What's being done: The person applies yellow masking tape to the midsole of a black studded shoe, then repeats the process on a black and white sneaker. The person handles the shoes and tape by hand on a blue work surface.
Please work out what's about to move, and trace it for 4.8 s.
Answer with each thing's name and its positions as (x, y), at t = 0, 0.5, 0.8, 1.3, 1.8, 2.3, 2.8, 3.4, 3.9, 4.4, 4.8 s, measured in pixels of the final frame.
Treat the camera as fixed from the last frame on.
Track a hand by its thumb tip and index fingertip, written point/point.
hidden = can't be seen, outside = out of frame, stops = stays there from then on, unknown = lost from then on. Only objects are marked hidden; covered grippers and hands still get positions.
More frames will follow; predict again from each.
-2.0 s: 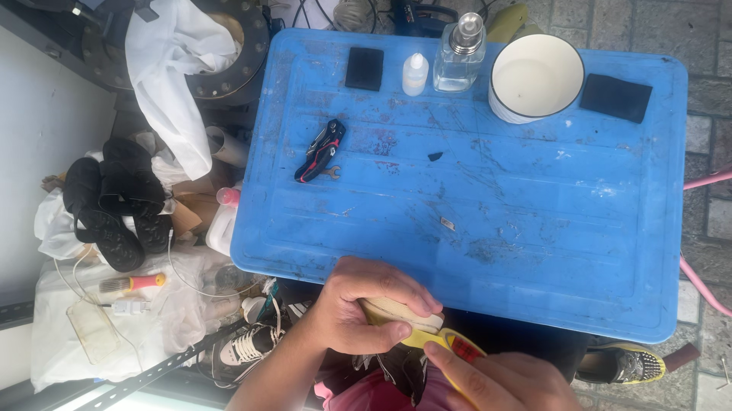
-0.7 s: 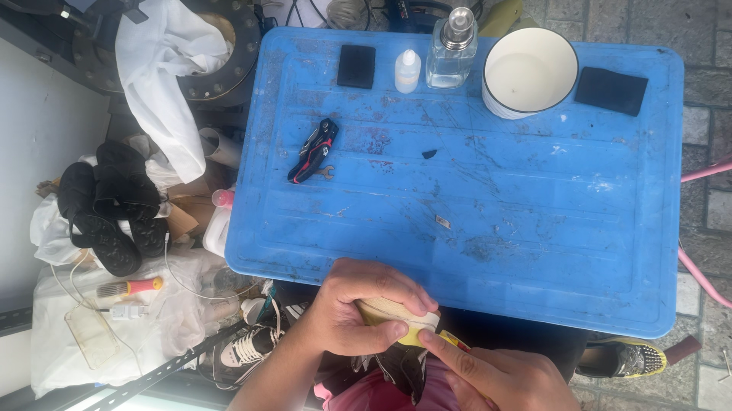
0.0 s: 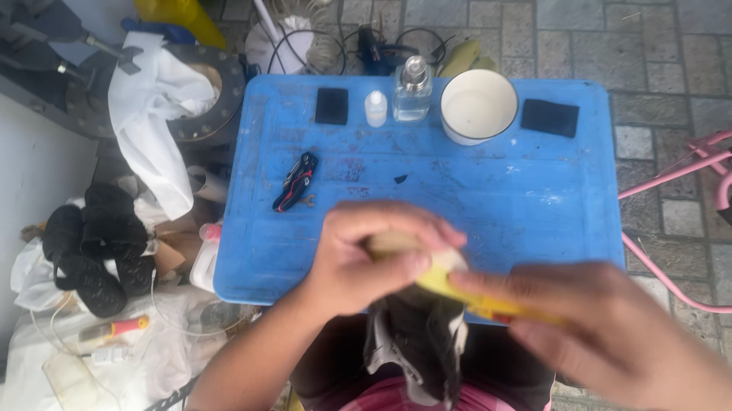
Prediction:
black and white sneaker with brown sole: (414, 314) (460, 233) (441, 234) (428, 241) (430, 243) (422, 242) (421, 241) (424, 239) stops
roll of yellow masking tape: (509, 308) (507, 210) (447, 259) (420, 279) (419, 292) (420, 297) (428, 291) (433, 294) (433, 300) (428, 302) (426, 302)
left hand: (422, 260)/(435, 245) (380, 218)/(383, 202) (358, 249)/(372, 230) (354, 265)/(361, 239) (356, 265)/(360, 240) (358, 274)/(359, 242) (356, 272)/(360, 247) (357, 276)/(358, 249) (361, 276)/(359, 250) (365, 277)/(359, 252) (367, 277)/(356, 254)
right hand: (520, 327)/(477, 290) (544, 231)/(518, 206) (483, 283)/(472, 256) (423, 331)/(447, 274) (402, 340)/(446, 292) (409, 318)/(447, 295) (416, 337)/(452, 291) (417, 332)/(457, 297) (408, 341)/(453, 301) (399, 338)/(452, 310) (396, 338)/(452, 311)

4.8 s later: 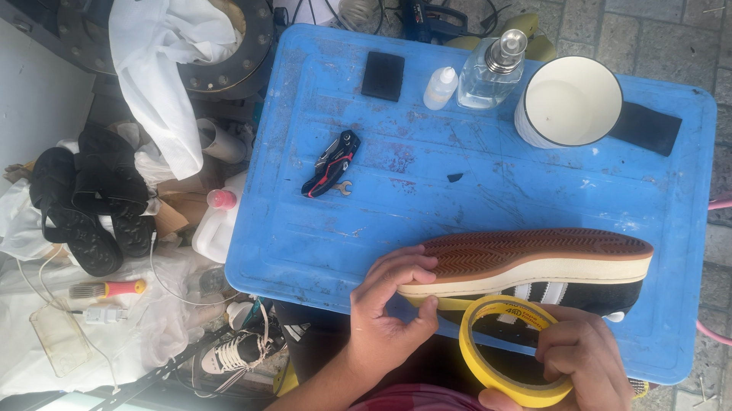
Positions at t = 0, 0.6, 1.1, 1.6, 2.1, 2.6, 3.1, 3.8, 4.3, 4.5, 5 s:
black and white sneaker with brown sole: (524, 271) (528, 273) (530, 278) (536, 283) (539, 282) (538, 282) (537, 281) (542, 278) (549, 276) stops
roll of yellow masking tape: (515, 349) (512, 355) (522, 356) (538, 351) (537, 356) (528, 360) (526, 356) (532, 354) (549, 361) (571, 354) (574, 352)
left hand: (434, 300)/(429, 273) (441, 302)/(425, 282) (445, 301)/(428, 279) (455, 303)/(453, 274) (458, 311)/(455, 276) (458, 306)/(454, 278) (458, 304)/(455, 277) (464, 307)/(460, 276) (468, 306)/(461, 281) (469, 306)/(462, 280) (475, 307)/(474, 273)
right hand: (474, 387)/(549, 368) (508, 396)/(547, 373) outside/(549, 380) (507, 405)/(559, 370) (503, 409)/(557, 379) (483, 402)/(542, 384) (481, 394)/(538, 380) (485, 395)/(546, 384) outside/(548, 386) (530, 406)/(549, 379) (531, 397)/(551, 363)

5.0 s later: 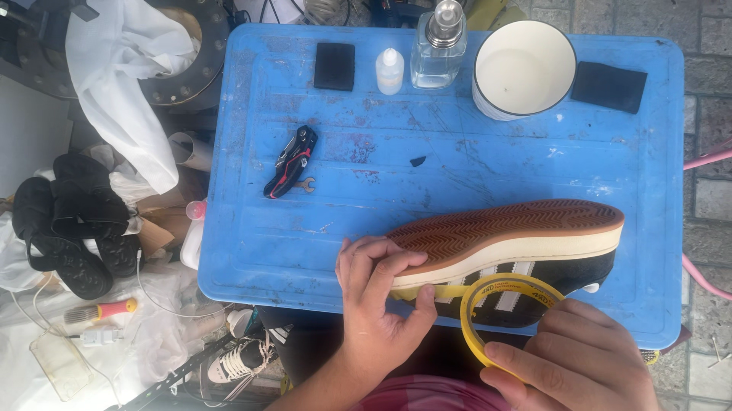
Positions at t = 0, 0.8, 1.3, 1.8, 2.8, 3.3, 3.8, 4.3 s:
roll of yellow masking tape: (517, 326) (516, 322) (517, 320) (515, 321) (552, 311) (566, 313) (562, 311) (565, 317)
left hand: (427, 291)/(418, 257) (431, 293)/(424, 254) (436, 294)/(431, 256) (435, 291)/(429, 252) (442, 287)/(438, 249) stops
right hand: (478, 376)/(493, 340) (480, 370)/(489, 331) (480, 362)/(492, 331) (480, 362)/(487, 328) (505, 344)/(479, 293) (502, 348)/(471, 285) (503, 351)/(473, 291) (510, 352)/(478, 289)

